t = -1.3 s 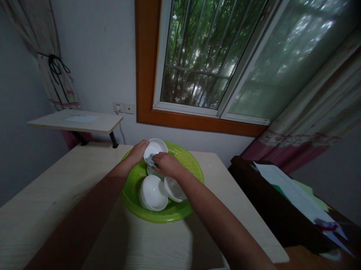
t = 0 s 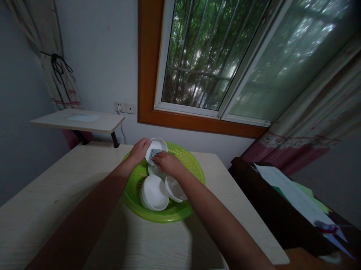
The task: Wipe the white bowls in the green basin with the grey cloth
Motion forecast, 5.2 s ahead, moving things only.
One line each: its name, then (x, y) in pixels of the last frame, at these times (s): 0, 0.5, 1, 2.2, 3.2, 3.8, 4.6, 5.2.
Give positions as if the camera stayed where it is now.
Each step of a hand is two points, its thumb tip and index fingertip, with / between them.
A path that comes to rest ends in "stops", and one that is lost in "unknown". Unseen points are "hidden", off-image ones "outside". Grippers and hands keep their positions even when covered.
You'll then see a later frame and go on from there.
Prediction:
right hand: (155, 162)/(153, 160) (149, 166)/(147, 159) (152, 160)/(156, 155) (149, 169)/(158, 159) (156, 166)/(156, 152) (155, 164)/(155, 161) (156, 165)/(158, 159) (155, 163)/(152, 160)

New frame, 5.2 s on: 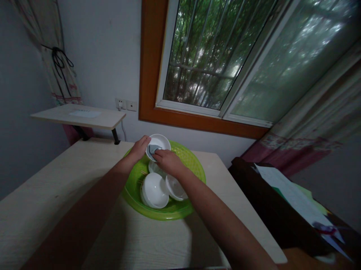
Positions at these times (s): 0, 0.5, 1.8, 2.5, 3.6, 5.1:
grey cloth: (153, 149) (160, 145) (158, 146) (153, 149) stops
left hand: (150, 138)/(151, 143) (152, 139)/(153, 143) (149, 137)/(151, 139) (150, 138)/(152, 139) (154, 140)/(157, 135) (152, 138)/(153, 134)
right hand: (156, 161)/(153, 158) (157, 162)/(158, 148) (160, 157)/(158, 153) (156, 161)/(154, 157) (151, 168)/(147, 152) (153, 165)/(151, 156)

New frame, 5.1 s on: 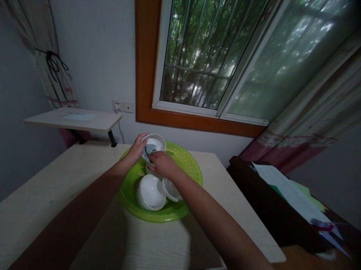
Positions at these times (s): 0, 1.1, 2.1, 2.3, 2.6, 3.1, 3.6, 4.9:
grey cloth: (150, 151) (155, 146) (156, 144) (156, 143) (155, 147) (153, 145) (152, 145) (149, 153)
right hand: (149, 167)/(147, 158) (150, 165)/(151, 151) (152, 162)/(150, 148) (153, 159)/(154, 147) (153, 158)/(152, 157) (156, 155)/(156, 155) (157, 154)/(157, 153) (145, 170)/(148, 161)

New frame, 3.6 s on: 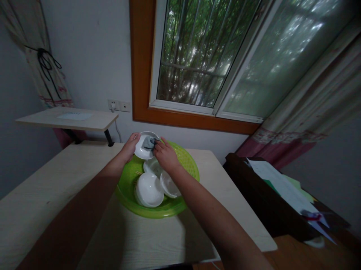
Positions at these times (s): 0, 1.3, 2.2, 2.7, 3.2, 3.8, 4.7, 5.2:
grey cloth: (149, 143) (146, 151) (150, 147) (147, 153) (147, 152) (151, 150) (151, 150) (147, 154)
right hand: (155, 153)/(154, 152) (142, 168)/(145, 160) (149, 159)/(154, 158) (145, 164)/(146, 162) (150, 156)/(147, 152) (150, 162)/(149, 155) (145, 168)/(148, 156) (147, 168)/(145, 159)

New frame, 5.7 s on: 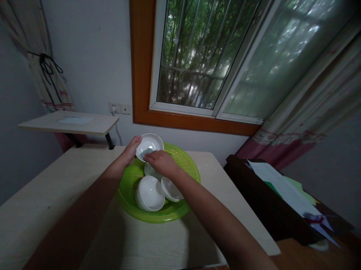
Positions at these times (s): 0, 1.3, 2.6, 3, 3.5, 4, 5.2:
white bowl: (149, 147) (142, 152) (144, 151) (145, 154) (143, 151) (142, 147) (141, 147)
grey cloth: (147, 153) (149, 152) (141, 160) (142, 152) (146, 155) (138, 157) (146, 151)
left hand: (143, 138)/(143, 140) (139, 140)/(143, 141) (139, 140)/(140, 143) (141, 142)/(143, 144) (137, 139)/(139, 141) (135, 137)/(136, 138) (135, 137)/(136, 138)
right hand: (150, 163)/(145, 159) (151, 161)/(149, 161) (142, 167)/(140, 165) (138, 171)/(137, 153) (138, 166)/(147, 161) (135, 166)/(136, 158) (147, 162)/(147, 156)

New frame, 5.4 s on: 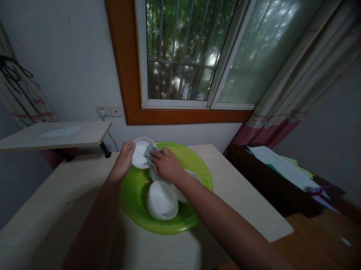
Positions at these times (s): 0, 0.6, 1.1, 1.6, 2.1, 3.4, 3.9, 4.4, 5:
grey cloth: (150, 154) (145, 164) (152, 155) (145, 164) (147, 160) (144, 162) (148, 158) (139, 163) (145, 162)
right hand: (152, 168)/(151, 160) (142, 180)/(141, 166) (149, 174)/(149, 155) (146, 181)/(139, 164) (147, 179)/(141, 160) (148, 164)/(146, 156) (151, 165)/(148, 161) (143, 172)/(136, 164) (148, 169)/(145, 163)

